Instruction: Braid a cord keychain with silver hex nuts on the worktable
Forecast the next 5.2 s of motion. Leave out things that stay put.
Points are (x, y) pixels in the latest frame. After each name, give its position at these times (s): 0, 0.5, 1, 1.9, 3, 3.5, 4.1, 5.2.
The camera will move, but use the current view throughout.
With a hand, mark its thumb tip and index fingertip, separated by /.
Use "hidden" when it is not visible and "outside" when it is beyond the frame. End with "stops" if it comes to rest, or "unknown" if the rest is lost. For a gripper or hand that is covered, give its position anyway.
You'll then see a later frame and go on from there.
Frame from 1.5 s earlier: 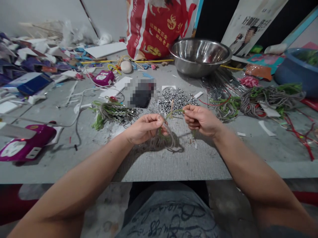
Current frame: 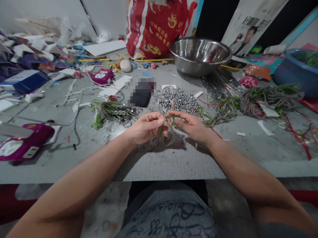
green and gray cord bundle: (167, 127) (174, 120) (176, 118) (171, 123) (168, 120) (170, 121) (170, 129) (168, 131)
left hand: (165, 122)/(163, 125) (166, 122)/(162, 125) (169, 124)/(165, 127) (165, 117)/(161, 122) (170, 123)/(168, 131) (170, 118)/(162, 124) (172, 125)/(167, 128) (169, 124)/(166, 129)
right hand: (173, 121)/(167, 118) (194, 103)/(192, 110) (209, 95)/(210, 103) (218, 85)/(217, 98) (169, 132)/(160, 116) (176, 123)/(168, 111) (173, 124)/(172, 118) (168, 133)/(169, 133)

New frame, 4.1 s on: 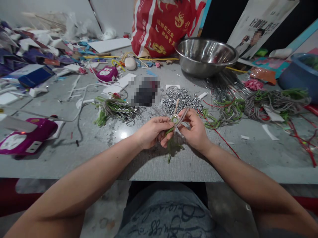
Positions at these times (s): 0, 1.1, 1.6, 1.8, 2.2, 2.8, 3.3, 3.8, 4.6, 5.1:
green and gray cord bundle: (174, 130) (172, 132) (174, 131) (175, 131) (178, 128) (179, 124) (174, 124) (174, 123) (168, 130) (170, 124)
left hand: (177, 125)/(171, 128) (174, 125)/(170, 129) (175, 124)/(171, 130) (177, 126)/(171, 132) (178, 126)/(172, 133) (178, 122)/(176, 126) (174, 115)/(167, 123) (174, 117)/(168, 124) (169, 115)/(163, 122) (168, 115)/(164, 122)
right hand: (177, 125)/(177, 118) (172, 133)/(173, 133) (174, 128)/(181, 137) (172, 132)/(182, 139) (173, 134)/(175, 139) (169, 132)/(173, 136) (175, 125)/(177, 126) (178, 125)/(178, 130) (168, 152)/(172, 153) (178, 127)/(178, 128)

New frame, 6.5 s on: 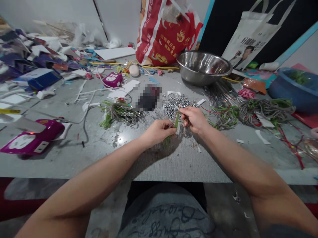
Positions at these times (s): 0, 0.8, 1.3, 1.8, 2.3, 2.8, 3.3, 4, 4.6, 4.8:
green and gray cord bundle: (176, 124) (177, 129) stops
left hand: (176, 130)/(172, 135) (160, 125)/(163, 126) (164, 143)/(173, 148) (161, 145)/(162, 154) (167, 137)/(178, 136) (167, 135)/(172, 138) (172, 140)/(178, 138) (174, 147)/(178, 147) (170, 140)/(174, 142) (174, 143)/(166, 146)
right hand: (178, 109)/(182, 113) (188, 130)/(183, 130) (184, 138)/(178, 142) (187, 139)/(187, 146) (186, 136)/(177, 137) (187, 136)/(181, 138) (187, 135)/(182, 137) (185, 142)/(186, 145) (177, 148)/(175, 148) (180, 144)/(187, 148)

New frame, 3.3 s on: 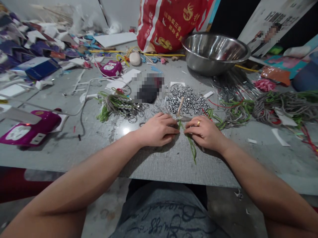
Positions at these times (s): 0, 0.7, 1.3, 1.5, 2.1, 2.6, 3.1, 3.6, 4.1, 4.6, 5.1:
left hand: (173, 136)/(179, 134) (175, 144)/(179, 144) (170, 137)/(175, 139) (174, 140)/(167, 142) (173, 125)/(172, 128) (169, 121)/(172, 120) (167, 123)/(174, 124) (169, 126)/(176, 129) (168, 126)/(176, 128) (166, 122)/(172, 123) (187, 137)/(183, 126)
right hand: (190, 132)/(184, 134) (187, 139)/(189, 142) (177, 146)/(176, 145) (182, 141)/(189, 145) (193, 118)/(193, 121) (188, 105)/(186, 105) (186, 110)/(185, 112) (176, 125)/(180, 129) (176, 125)/(180, 128) (206, 128)/(208, 129) (190, 118)/(194, 121)

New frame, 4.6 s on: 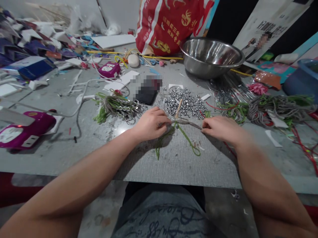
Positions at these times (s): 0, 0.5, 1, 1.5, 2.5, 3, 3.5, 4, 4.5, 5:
left hand: (165, 124)/(171, 125) (185, 139)/(181, 128) (179, 131)/(176, 136) (179, 130)/(174, 136) (179, 127)/(176, 127) (179, 125)/(173, 132) (179, 124)/(177, 128) (172, 124)/(173, 126) stops
right hand: (204, 130)/(206, 131) (189, 120)/(192, 122) (190, 116)/(193, 118) (182, 130)/(174, 128) (183, 128)/(180, 130) (181, 126)/(176, 126) (181, 125)/(180, 127) (182, 124)/(182, 126) (180, 125)/(180, 127) (178, 126)/(177, 128)

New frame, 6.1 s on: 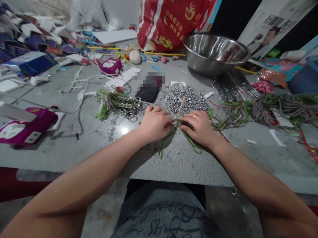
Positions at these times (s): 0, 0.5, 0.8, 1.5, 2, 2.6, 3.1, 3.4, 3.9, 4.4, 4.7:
green and gray cord bundle: (177, 123) (178, 123) (177, 123) (175, 124) (167, 127) (170, 120) (176, 123) (175, 125) (179, 124) (181, 126) (181, 126)
left hand: (168, 124)/(167, 126) (175, 124)/(174, 125) (170, 122)/(168, 125) (152, 128)/(151, 131) (147, 130)/(151, 128) (159, 111)/(157, 115) (171, 112)/(168, 116) (171, 112)/(169, 116) (175, 121)/(179, 108) (179, 125)/(183, 121) (178, 123)/(178, 127)
right hand: (180, 126)/(180, 123) (179, 127)/(179, 124) (180, 127)/(180, 125) (181, 126)/(180, 125) (172, 144)/(167, 134) (173, 146)/(170, 139) (177, 132)/(181, 121) (177, 128)/(176, 124) (181, 123)/(179, 126) (183, 122)/(185, 130) (182, 122)/(183, 130)

